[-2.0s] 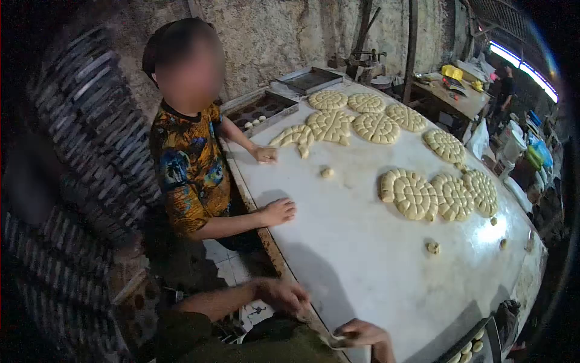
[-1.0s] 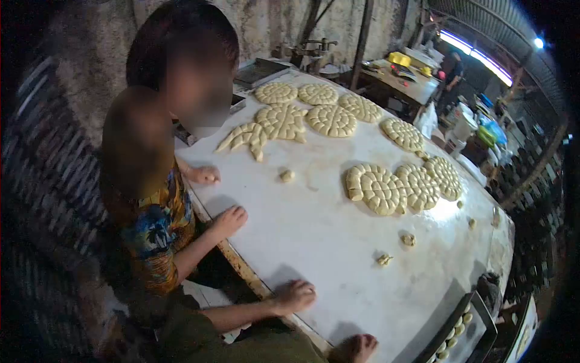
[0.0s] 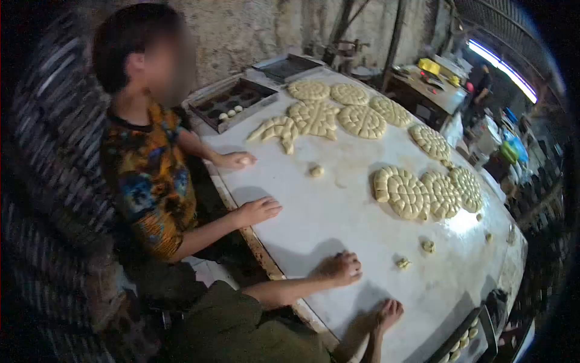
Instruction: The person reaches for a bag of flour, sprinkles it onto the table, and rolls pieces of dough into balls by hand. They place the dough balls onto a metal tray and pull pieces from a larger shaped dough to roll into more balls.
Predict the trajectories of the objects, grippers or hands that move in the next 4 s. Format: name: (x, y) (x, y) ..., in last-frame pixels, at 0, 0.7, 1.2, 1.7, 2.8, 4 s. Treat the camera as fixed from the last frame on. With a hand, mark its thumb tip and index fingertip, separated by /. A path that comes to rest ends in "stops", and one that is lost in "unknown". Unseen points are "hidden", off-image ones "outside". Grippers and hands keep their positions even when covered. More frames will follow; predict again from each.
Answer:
pale dough ball: (349, 270) (352, 268) (345, 285) outside (458, 354) hidden
pale dough ball: (388, 312) (391, 335) outside outside (462, 357) hidden
pale dough lump: (428, 246) (428, 246) (428, 246) (428, 246) (428, 246) (383, 314)
left hand: (359, 272)/(353, 268) (354, 270)/(350, 268) (339, 279)/(340, 274) outside (338, 279)/(339, 277) (343, 253)/(337, 250)
right hand: (389, 301)/(393, 298) (381, 319)/(386, 320) (367, 361)/(368, 356) outside (433, 252)/(438, 248) (375, 303)/(382, 303)

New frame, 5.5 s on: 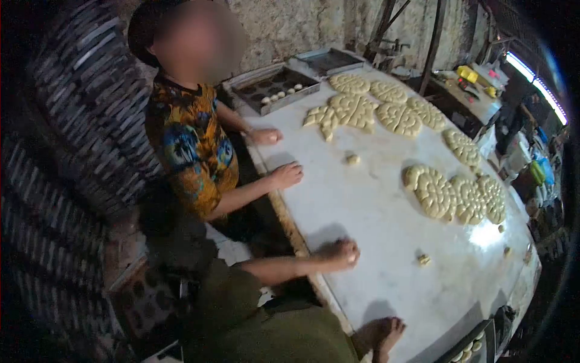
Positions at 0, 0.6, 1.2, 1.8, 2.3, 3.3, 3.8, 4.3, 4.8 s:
pale dough lump: (390, 330) (386, 313) (393, 330) (377, 322) (399, 327) (385, 328) (386, 327) (393, 317) (377, 344)
pale dough ball: (350, 257) (364, 263) (357, 243) (355, 269) (358, 252) (363, 272) (364, 273) (379, 271) (372, 268)
left hand: (355, 254)/(355, 253) (368, 259)/(365, 257) (366, 247)/(365, 243) (362, 271)/(363, 266) (366, 255)/(362, 252) (370, 282)/(371, 278) (371, 283)/(373, 279) (384, 281)/(381, 278) (376, 276)/(380, 271)
right hand: (382, 324)/(389, 317) (393, 307)/(391, 304) (388, 315)/(391, 311) (369, 317)/(375, 313) (391, 319)/(396, 314) (379, 319)/(388, 317) (382, 317)/(391, 313) (397, 306)/(396, 309) (370, 339)/(382, 337)

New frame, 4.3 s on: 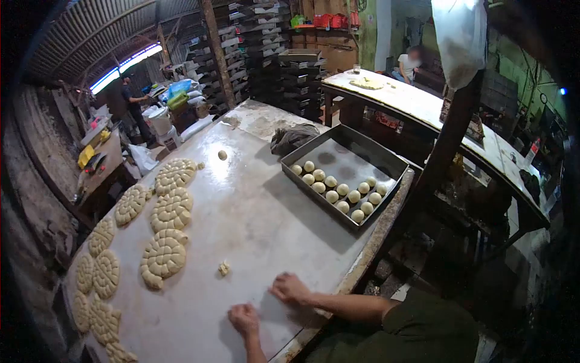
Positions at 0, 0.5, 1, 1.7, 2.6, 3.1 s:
pale dough lump: (285, 289) (317, 291) (355, 173) stops
pale dough ball: (242, 316) (241, 323) (329, 182) (349, 180) stops
pale dough ball: hidden hidden hidden hidden (158, 274) (245, 349)
left hand: (250, 310)/(248, 312) (247, 318)/(241, 315) (336, 182)/(329, 175) (256, 296)/(247, 296) (159, 267)/(152, 272) (243, 343)/(241, 344)
right hand: (272, 289)/(276, 288) (313, 302)/(308, 290) (355, 174)/(355, 166) (332, 259)/(334, 259) (234, 319)/(232, 314) (258, 351)/(249, 341)

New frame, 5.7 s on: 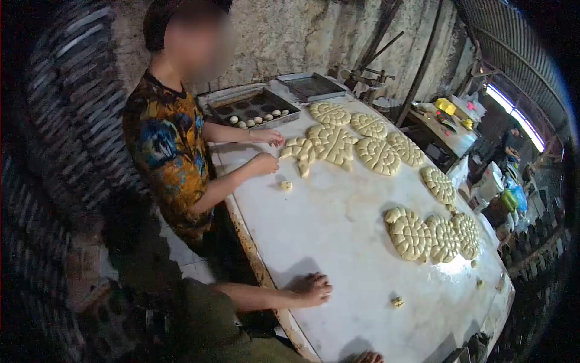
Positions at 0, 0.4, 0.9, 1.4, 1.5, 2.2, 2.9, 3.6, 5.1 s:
pale dough ball: (319, 289) (342, 294) (345, 325) (337, 307) (357, 305) (348, 340) outside outside outside
pale dough ball: hidden (372, 358) (353, 348) (370, 361) (382, 349) hidden outside outside outside
left hand: (327, 298)/(325, 295) (347, 302)/(345, 296) (349, 327)/(346, 325) (347, 314)/(344, 311) (361, 314)/(359, 310) (368, 351)/(369, 349) outside (373, 276)/(373, 269) (317, 322)/(317, 311)
right hand: (364, 352)/(362, 356) (362, 346)/(363, 350) (353, 350)/(356, 343) (363, 358)/(365, 352) (375, 343)/(373, 345) unknown

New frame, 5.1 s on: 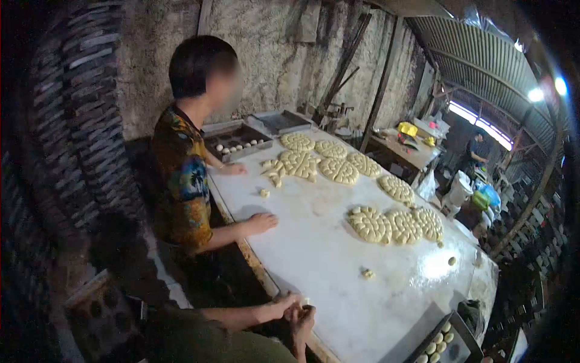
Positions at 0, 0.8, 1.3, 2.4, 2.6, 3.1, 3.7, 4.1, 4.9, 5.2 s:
pale dough ball: (295, 304) (295, 277) (299, 279) (307, 284) (306, 258) (297, 265) (389, 303) (471, 358) (450, 355) (449, 355)
pale dough ball: (306, 308) (325, 303) (338, 329) (334, 325) (357, 322) (324, 318) (483, 350) (472, 355) (454, 362) (455, 359)
left hand: (299, 295)/(298, 289) (314, 280)/(311, 277) (293, 270)/(298, 262) (314, 280)/(311, 278) (308, 259)/(305, 257) (311, 272)/(308, 268) (397, 304)/(399, 301) (471, 359)/(478, 353) (450, 350)/(462, 346) (439, 304)/(449, 290)
right hand: (297, 305)/(303, 306) (325, 295)/(330, 297) (333, 323)/(340, 319) (337, 319)/(339, 316) (350, 318)/(351, 319) (322, 310)/(331, 305) (478, 350)/(481, 350) outside (456, 361)/(461, 357) (455, 359)/(459, 356)

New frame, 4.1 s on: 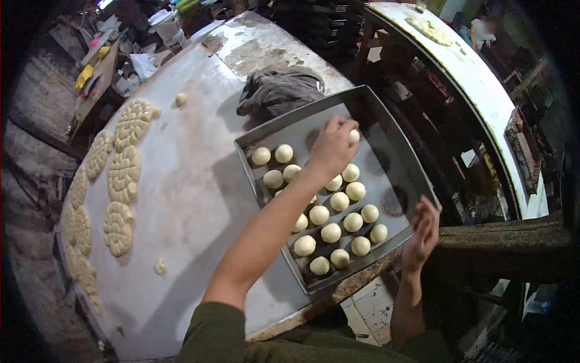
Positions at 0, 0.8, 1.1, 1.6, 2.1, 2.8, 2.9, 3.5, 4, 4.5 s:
pale dough ball: (352, 137) (319, 160) stops
pale dough ball: (344, 143) (339, 152) stops
pale dough piece: hidden hidden hidden (100, 251) (100, 237) (170, 357) (182, 362) (169, 351) (157, 347) (143, 329)
pale dough piece: hidden hidden hidden hidden hidden (187, 344) outside (220, 330) (223, 336) (222, 316)
left hand: (350, 147)/(350, 125) (309, 165)/(315, 138) (194, 217)/(173, 193) (133, 292)/(129, 291) (101, 223)/(103, 225) (172, 338)/(180, 338) (175, 346)/(184, 344) (181, 337)/(178, 335) (175, 330)/(174, 330) (159, 313)/(157, 313)
right hand: (426, 211)/(418, 197) (338, 149)/(339, 134) (334, 151)/(333, 137) (188, 274)/(174, 258) (211, 333)/(212, 319) (190, 351)/(175, 342) outside/(203, 362) (214, 327)/(210, 321) (213, 331)/(211, 325) (212, 317)/(209, 311)

